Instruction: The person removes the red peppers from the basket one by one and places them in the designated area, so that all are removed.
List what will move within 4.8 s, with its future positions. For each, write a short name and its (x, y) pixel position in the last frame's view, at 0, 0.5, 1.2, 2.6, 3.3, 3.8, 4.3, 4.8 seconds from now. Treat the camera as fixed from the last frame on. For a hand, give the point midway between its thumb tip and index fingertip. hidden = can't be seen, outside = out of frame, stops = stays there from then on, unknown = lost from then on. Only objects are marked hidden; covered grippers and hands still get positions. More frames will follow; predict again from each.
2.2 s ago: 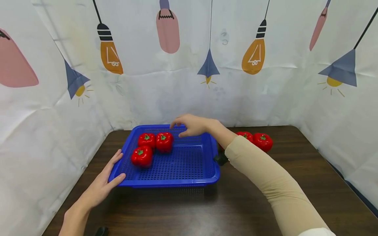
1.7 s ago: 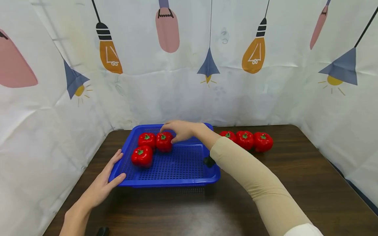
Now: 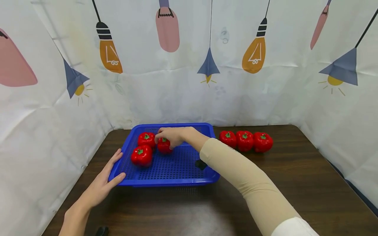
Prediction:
red bell pepper: (164, 145) (172, 148) (179, 146) (212, 134) (229, 137) (233, 145) (233, 150) (234, 153)
right hand: (157, 148) (163, 150) (172, 148) (208, 136) (225, 138) (230, 147) (230, 154) (230, 157)

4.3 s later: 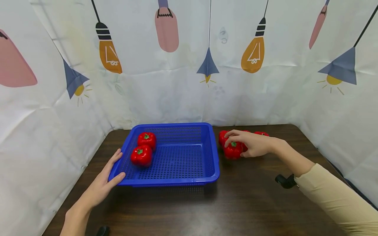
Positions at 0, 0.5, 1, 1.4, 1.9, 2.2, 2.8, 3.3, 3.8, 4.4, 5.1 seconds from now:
right hand: (229, 153) (229, 156) (229, 158) (229, 159) (228, 153) (222, 147) (205, 140) (187, 140) (172, 143) (158, 151) (145, 157)

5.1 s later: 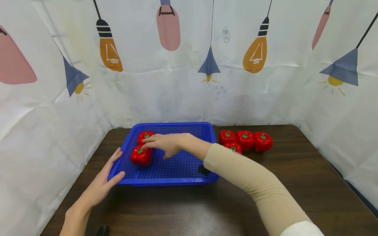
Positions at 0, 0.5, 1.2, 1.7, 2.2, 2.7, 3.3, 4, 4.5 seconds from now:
red bell pepper: (142, 156) (142, 156) (143, 156) (144, 157) (145, 158) (146, 158) (155, 159) (166, 159) (171, 154)
right hand: (146, 156) (144, 159) (140, 155) (140, 159) (136, 160) (136, 163) (146, 162) (158, 162) (163, 156)

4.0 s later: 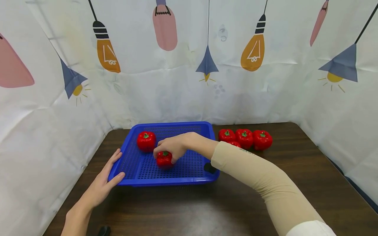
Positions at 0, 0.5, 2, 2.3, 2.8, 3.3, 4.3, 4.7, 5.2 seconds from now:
red bell pepper: (165, 159) (169, 154) (211, 138) (219, 135) (236, 134) (248, 137) (253, 147) (253, 150) (252, 152)
right hand: (157, 162) (161, 156) (206, 139) (214, 136) (231, 135) (245, 137) (251, 150) (249, 153) (248, 155)

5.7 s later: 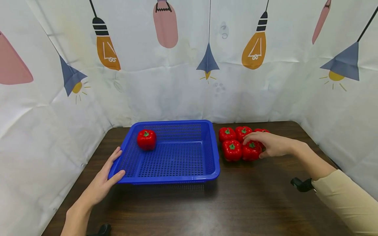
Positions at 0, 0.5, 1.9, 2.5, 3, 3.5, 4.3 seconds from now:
right hand: (247, 152) (248, 145) (207, 130) (189, 130) (171, 134) (156, 141) (141, 142)

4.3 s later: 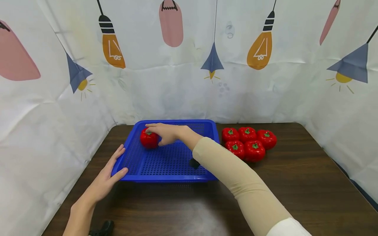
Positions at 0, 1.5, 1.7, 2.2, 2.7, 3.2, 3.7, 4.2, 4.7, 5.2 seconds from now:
red bell pepper: (149, 138) (152, 140) (153, 140) (158, 142) (160, 145) (166, 149) (168, 149) (175, 146) (190, 137) (209, 132)
right hand: (145, 140) (142, 138) (143, 139) (149, 143) (150, 145) (155, 150) (158, 150) (165, 148) (181, 139) (200, 132)

